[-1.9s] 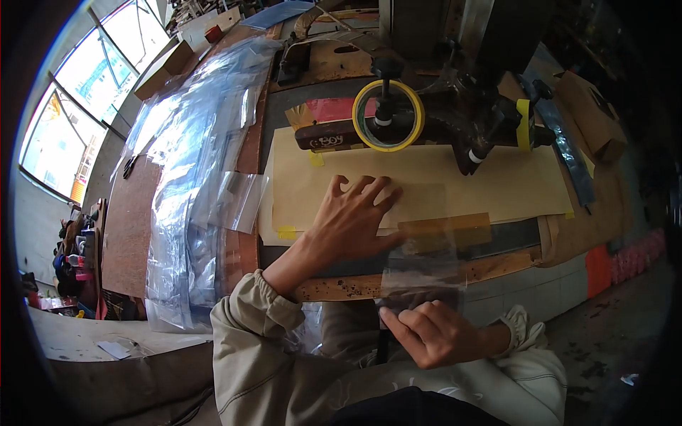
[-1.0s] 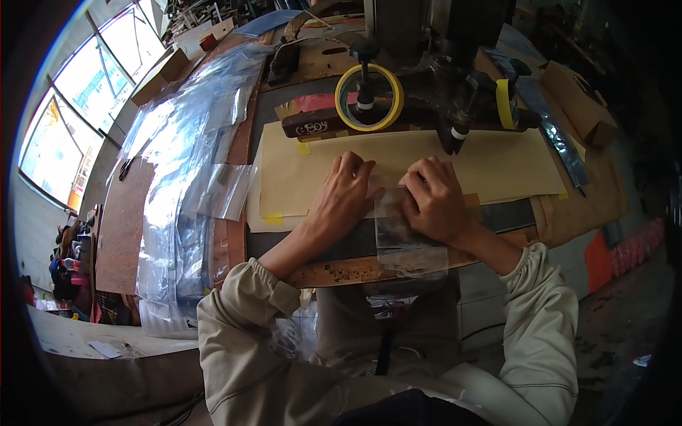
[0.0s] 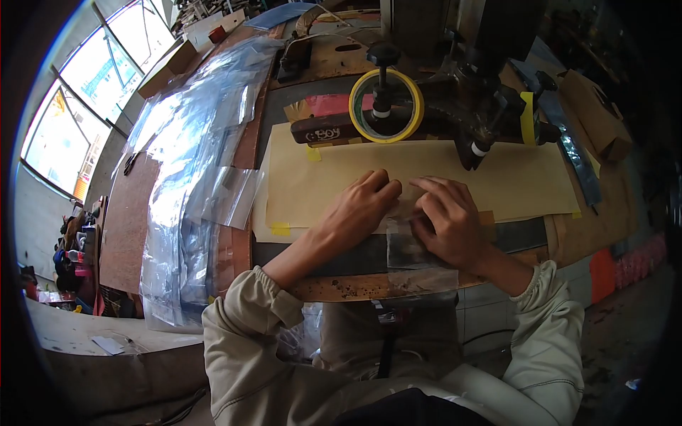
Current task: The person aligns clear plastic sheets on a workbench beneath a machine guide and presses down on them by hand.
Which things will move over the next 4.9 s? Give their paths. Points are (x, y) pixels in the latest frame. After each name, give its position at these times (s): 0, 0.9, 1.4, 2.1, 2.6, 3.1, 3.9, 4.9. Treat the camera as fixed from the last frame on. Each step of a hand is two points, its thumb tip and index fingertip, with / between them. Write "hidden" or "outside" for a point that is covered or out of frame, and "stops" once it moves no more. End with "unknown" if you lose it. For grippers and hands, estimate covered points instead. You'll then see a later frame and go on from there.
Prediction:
long clear plastic sheets: (421, 247) (422, 266) (425, 271) (409, 264) (408, 286) (402, 284) (404, 284) (413, 289)
left hand: (395, 204)/(392, 193) (408, 226)/(400, 195) (408, 252)/(394, 187) (397, 308)/(391, 291) (406, 303)/(406, 305) (397, 323)/(391, 316) (395, 328)/(389, 324) (411, 331)/(402, 326)
right hand: (420, 216)/(423, 208) (425, 299)/(412, 290) (415, 292)/(443, 257) (403, 297)/(438, 260) (375, 246)/(420, 223) (371, 223)/(413, 203) (373, 216)/(411, 199) (379, 224)/(415, 192)

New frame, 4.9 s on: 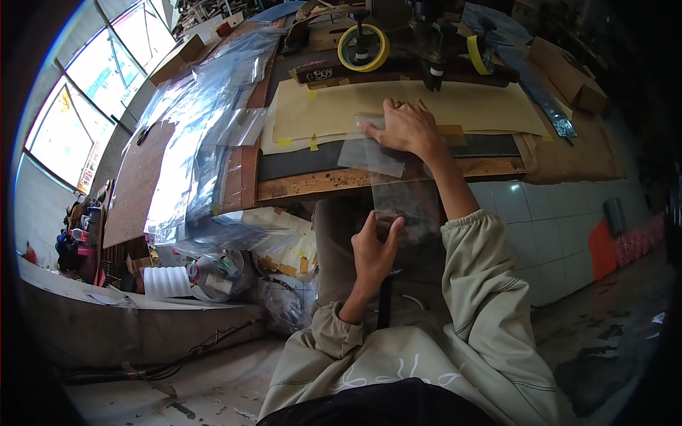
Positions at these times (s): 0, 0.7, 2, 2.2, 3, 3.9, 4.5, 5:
left hand: (400, 218)/(392, 219) (394, 219)/(386, 219) (390, 211)/(383, 211) (391, 211)/(383, 211) (393, 211)/(384, 211) (394, 210)/(385, 211) (394, 211)/(382, 212) (391, 212)/(380, 213)
right hand: (363, 126)/(391, 109) (358, 123)/(383, 102) (354, 116)/(375, 99) stops

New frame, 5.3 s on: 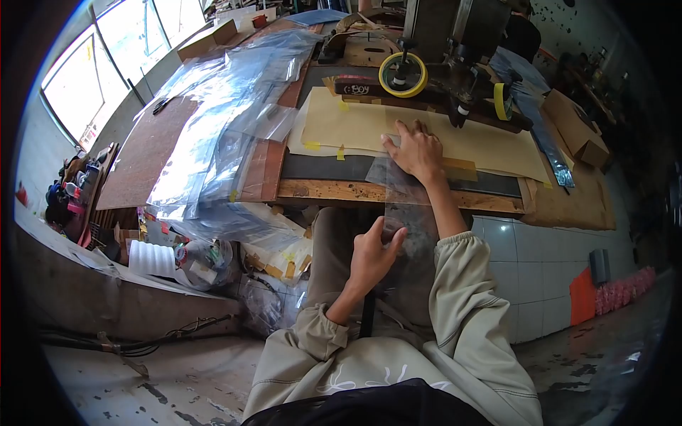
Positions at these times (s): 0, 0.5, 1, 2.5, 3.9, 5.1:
left hand: (405, 229)/(392, 231) (405, 229)/(393, 229) (403, 229)/(395, 225) (410, 160)/(412, 151) (411, 159)/(411, 150) (400, 211)/(399, 219)
right hand: (385, 138)/(402, 126) (384, 139)/(402, 123) (387, 138)/(403, 121) (414, 165)/(417, 147) stops

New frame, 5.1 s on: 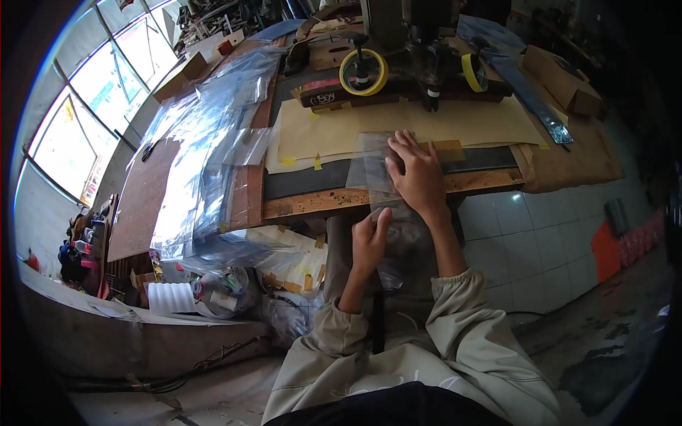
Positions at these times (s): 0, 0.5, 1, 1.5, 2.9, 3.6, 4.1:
long clear plastic sheets: (391, 192) (391, 184) (407, 227) (405, 230) (403, 227) stops
left hand: (387, 210)/(389, 217) (388, 199)/(389, 211) (399, 263)/(399, 275) (398, 265)/(399, 273) (395, 256)/(394, 265) stops
right hand: (390, 159)/(393, 141) (389, 151)/(392, 135) (395, 131)/(393, 121) (385, 133)/(378, 122) (377, 172)/(387, 152) (391, 132)/(386, 121) (391, 125)/(386, 120)

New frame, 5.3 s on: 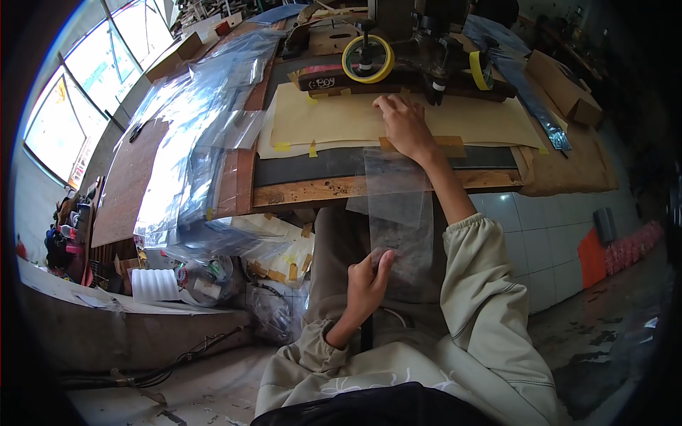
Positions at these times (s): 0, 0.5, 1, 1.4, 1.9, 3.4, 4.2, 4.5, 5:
long clear plastic sheets: (399, 217) (400, 218) (394, 217) (393, 218) (394, 219) (395, 221) (394, 222) (392, 226) (402, 255)
small clear plastic piece: (386, 112) (378, 129) (386, 126) (388, 124) (389, 123) (389, 124) (389, 124) (390, 131) (394, 103)
left hand: (391, 252)/(391, 256) (390, 253)/(391, 254) (388, 249)/(387, 257) (387, 247)/(385, 259) (389, 249)/(390, 252) (389, 251)/(387, 259) (389, 250)/(388, 257) (390, 257)/(382, 237) (386, 283)/(393, 260)
right hand: (385, 113)/(380, 108) (375, 129)/(379, 129) (347, 141)/(370, 118) (342, 147)/(370, 114) (342, 151)/(371, 112) (358, 165)/(384, 134) (359, 166)/(382, 135) (361, 176)/(385, 143) (428, 173)/(423, 159)

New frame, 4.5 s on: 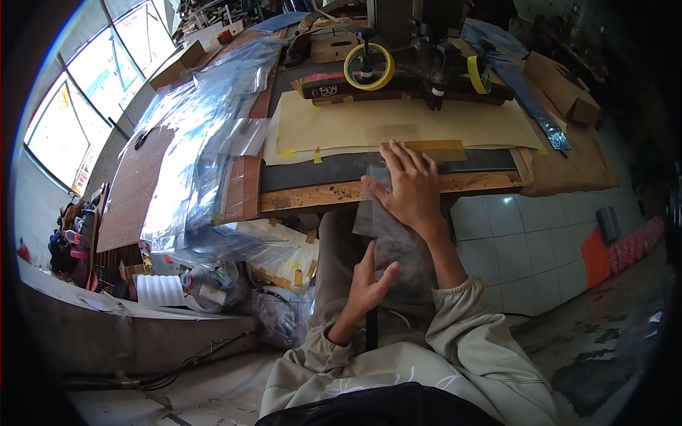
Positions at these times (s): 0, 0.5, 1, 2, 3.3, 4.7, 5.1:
long clear plastic sheets: (395, 229) (406, 257) (389, 207) (394, 203) (395, 222) (396, 199) (396, 195)
small clear plastic piece: (392, 136) (395, 109) (398, 67) (384, 102) (392, 138) (389, 119) (386, 116)
left hand: (394, 259)/(386, 240) (391, 284)/(397, 262) (378, 225)/(373, 188) (382, 225)/(377, 186) (390, 237)/(396, 225) (406, 241)/(408, 217) (404, 232)/(405, 211)
right hand: (365, 181)/(387, 148) (429, 176)/(424, 163) (425, 68)/(430, 36) (411, 79)/(397, 79) (392, 149)/(390, 139) (356, 129)/(381, 108) (357, 124)/(379, 103)

